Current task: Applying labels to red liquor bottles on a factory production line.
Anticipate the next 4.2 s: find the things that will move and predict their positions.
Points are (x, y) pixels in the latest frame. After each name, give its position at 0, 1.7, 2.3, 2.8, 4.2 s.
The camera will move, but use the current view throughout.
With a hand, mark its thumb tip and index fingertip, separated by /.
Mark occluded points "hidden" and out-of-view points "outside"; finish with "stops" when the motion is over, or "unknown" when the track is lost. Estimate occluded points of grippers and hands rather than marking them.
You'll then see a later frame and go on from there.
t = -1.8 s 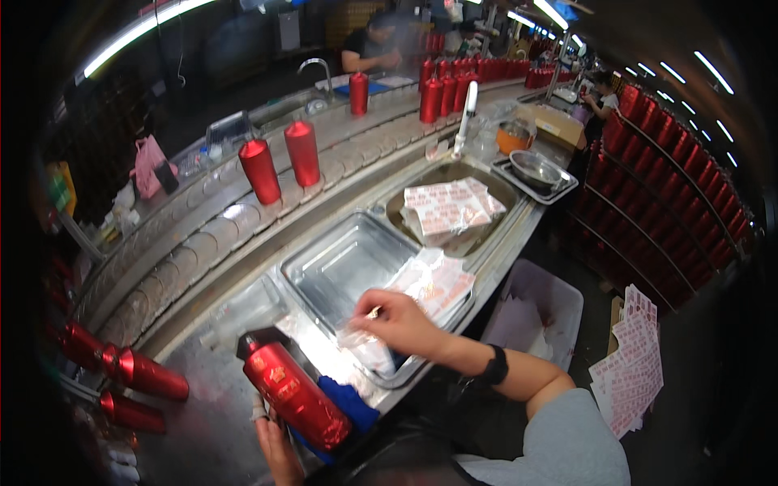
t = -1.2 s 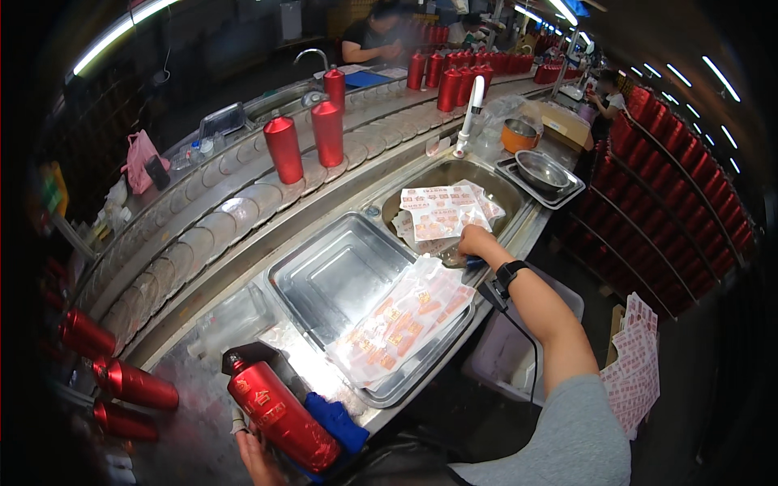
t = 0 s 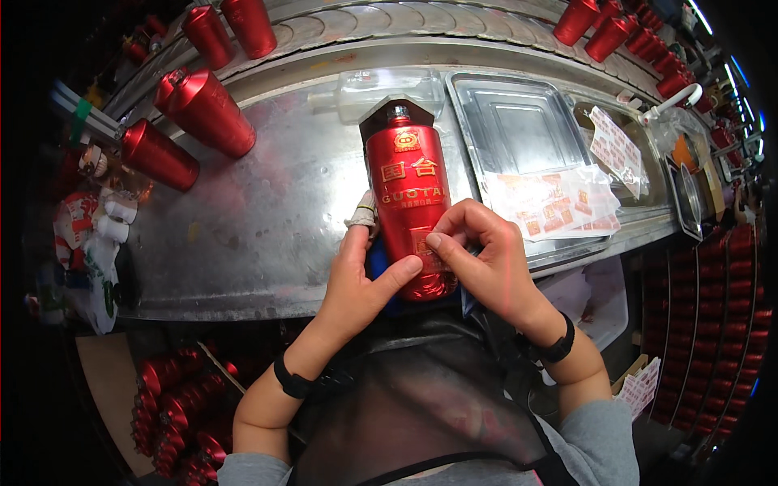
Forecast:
right hand: (436, 238)/(444, 235) (429, 256)/(463, 236) (428, 251)/(463, 231) (430, 249)/(462, 232) (423, 233)/(465, 224)

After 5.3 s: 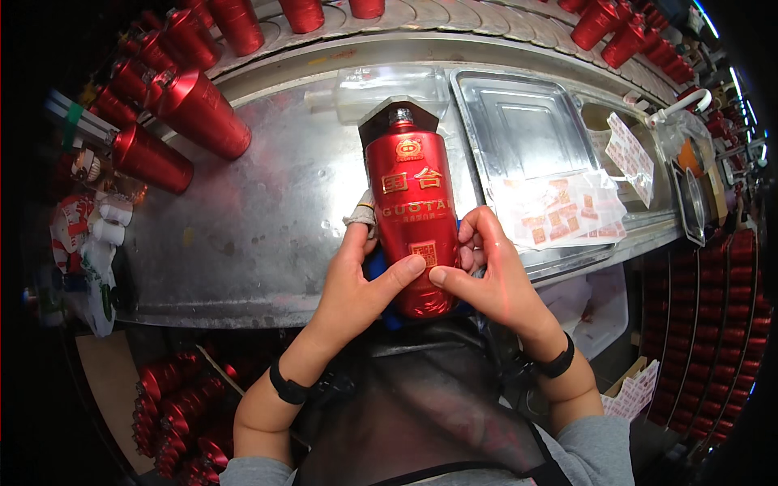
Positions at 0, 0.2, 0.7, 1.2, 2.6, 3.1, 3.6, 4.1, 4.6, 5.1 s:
blue plastic scraper: hidden hidden hidden hidden (532, 241) (502, 253) (466, 249) (408, 279) (482, 311) (464, 279)
left hand: (420, 259)/(384, 194) (414, 255)/(382, 199) (416, 246)/(385, 195) (420, 272)/(379, 197) (415, 282)/(380, 207) (413, 289)/(414, 242) (407, 299)/(409, 271) (369, 283)/(373, 232) (413, 283)/(420, 240) (403, 300)/(402, 267)
right hand: (433, 268)/(470, 242) (427, 249)/(467, 243) (439, 254)/(466, 239) (438, 267)/(465, 247) (552, 195)/(530, 198) (494, 242)/(507, 226) (465, 260)/(472, 244) (427, 305)/(416, 300) (466, 320)/(480, 308) (460, 267)/(479, 252)

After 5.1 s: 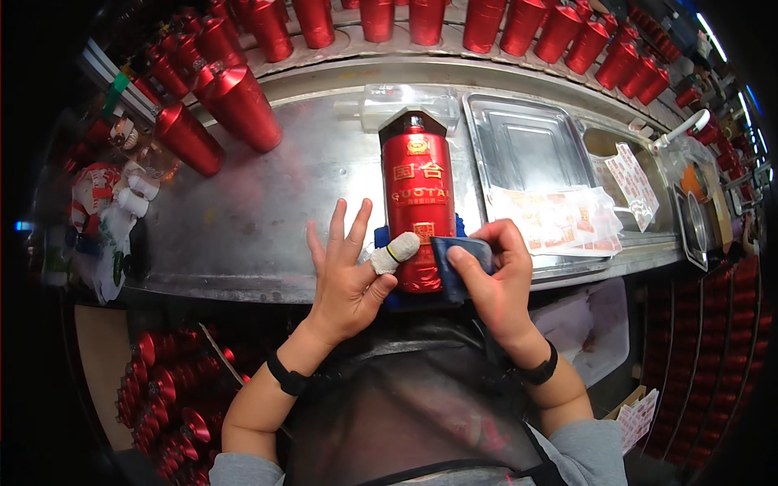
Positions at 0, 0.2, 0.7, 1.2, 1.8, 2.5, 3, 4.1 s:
red Guotai liquor bottle: (419, 204) (419, 204) (419, 204) (419, 204) (429, 207) (418, 235) outside hidden
small square gold decal: (423, 233) (423, 233) (423, 233) (429, 238) (435, 243) (442, 264) hidden hidden
blue plastic scraper: (459, 264) (493, 270) (430, 279) (489, 241) (524, 204) hidden hidden hidden
left hand: (404, 277)/(406, 252) (409, 254)/(413, 230) (390, 283)/(392, 252) (425, 259)/(432, 231) (406, 155)/(399, 157) (359, 131)/(373, 150) outside unknown
right hand: (456, 252)/(474, 241) (491, 255)/(507, 250) (449, 301)/(438, 295) (484, 225)/(497, 220) (523, 194)/(531, 184) (472, 308)/(448, 217) (378, 281)/(306, 197) (354, 308)/(301, 242)

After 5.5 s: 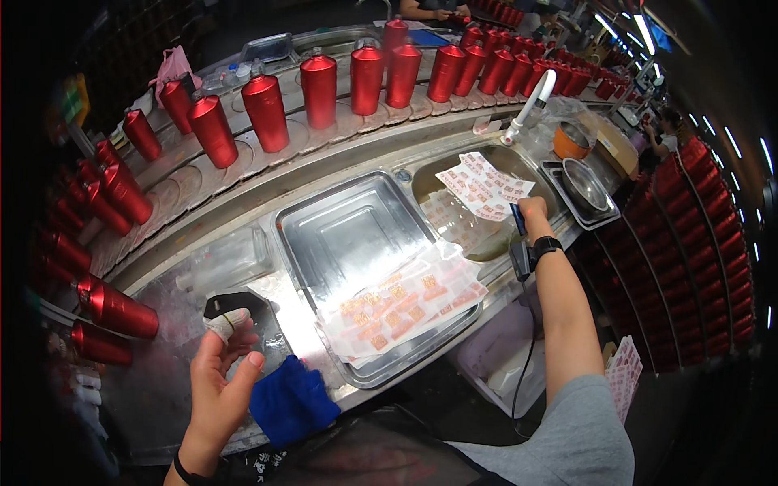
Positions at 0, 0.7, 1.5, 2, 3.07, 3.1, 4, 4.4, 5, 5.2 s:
blue plastic scraper: (518, 219) (535, 151) (419, 215) (455, 184) (485, 187) (488, 186) (526, 210) (537, 214) stops
single Guotai decal sheet: (484, 186) (455, 156) (354, 233) (360, 238) stops
stack of Guotai decal sheets: (452, 219) (452, 219) (452, 219) (452, 219) (452, 219) (452, 219) (484, 205) stops
left hand: (265, 355)/(252, 311) (244, 378)/(232, 340) (257, 386)/(248, 352) (483, 305)/(436, 282) (491, 294)/(448, 281) (493, 294)/(449, 280) (122, 349)/(137, 339) (129, 354)/(144, 352) (157, 329)/(176, 330) unknown
right hand: (534, 204)/(534, 208) (509, 117)/(512, 119) (414, 184)/(417, 184) (457, 157)/(462, 158) (474, 172)/(470, 172) (477, 170)/(473, 170) (507, 206)/(520, 208) (515, 212)/(527, 217) (519, 214)/(517, 216) (521, 216)/(521, 217)

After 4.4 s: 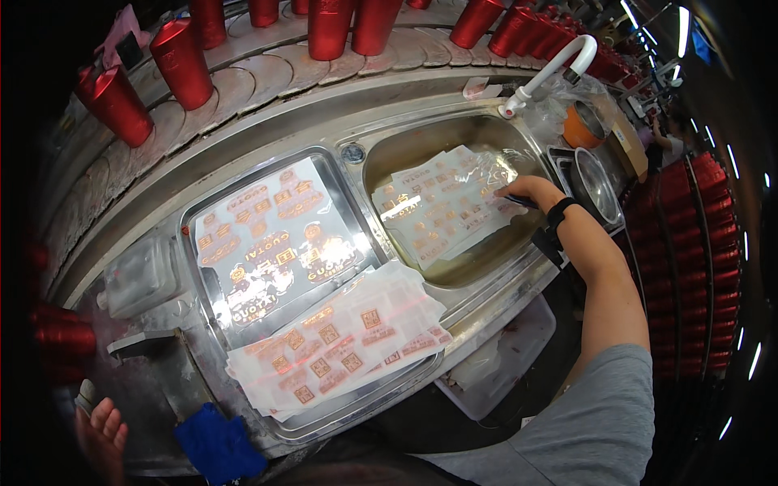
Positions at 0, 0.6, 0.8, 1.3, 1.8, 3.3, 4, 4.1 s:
blue plastic scraper: (520, 200) (520, 201) (523, 201) (511, 205) (503, 205) (551, 161) (459, 121) (461, 146)
stack of Guotai decal sheets: (446, 203) (447, 208) (452, 211) (443, 211) (453, 207) (490, 168) (243, 182) (250, 189)
left hand: (74, 400)/(85, 389) (81, 386)/(99, 372) unknown
right hand: (493, 194)/(507, 201) (498, 201)/(495, 201) (501, 203)/(500, 201) (483, 207)/(492, 214) (479, 202)/(489, 210) (527, 144)/(534, 131) (350, 43)/(355, 30) (338, 68)/(346, 52)

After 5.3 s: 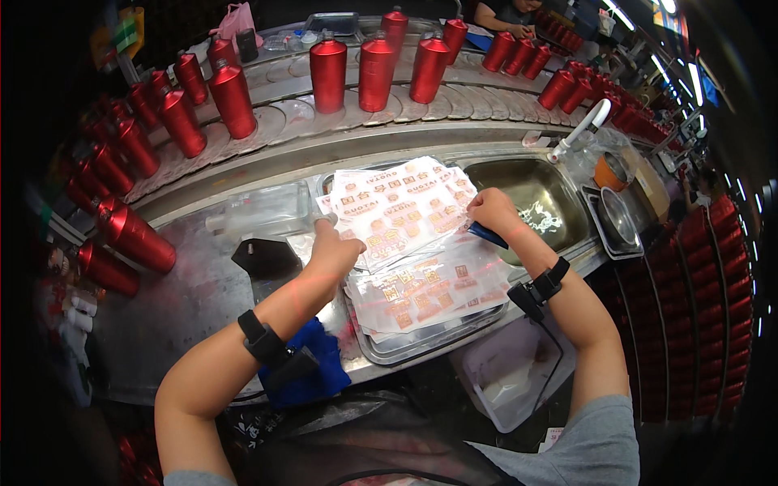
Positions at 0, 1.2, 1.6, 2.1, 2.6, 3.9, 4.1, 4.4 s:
blue plastic scraper: (487, 234) (462, 231) (464, 234) (458, 229) (465, 218) (476, 208) (453, 187) (397, 187)
stack of Guotai decal sheets: (399, 207) (386, 209) (388, 208) (384, 208) (380, 206) (410, 205) (401, 206) (393, 227)
left hand: (363, 242)/(335, 221) (350, 253)/(340, 239) (357, 249)/(346, 241) (356, 244)/(346, 242) (354, 248)/(344, 243) (378, 253)/(366, 226) (390, 266)/(379, 234) (440, 316)/(409, 299)
right hand: (471, 211)/(474, 209) (444, 212)/(451, 213) (446, 215)/(457, 214) (439, 213)/(447, 211) (446, 197)/(446, 196) (474, 173)/(480, 174) (452, 150)/(457, 155) (406, 145)/(411, 147)

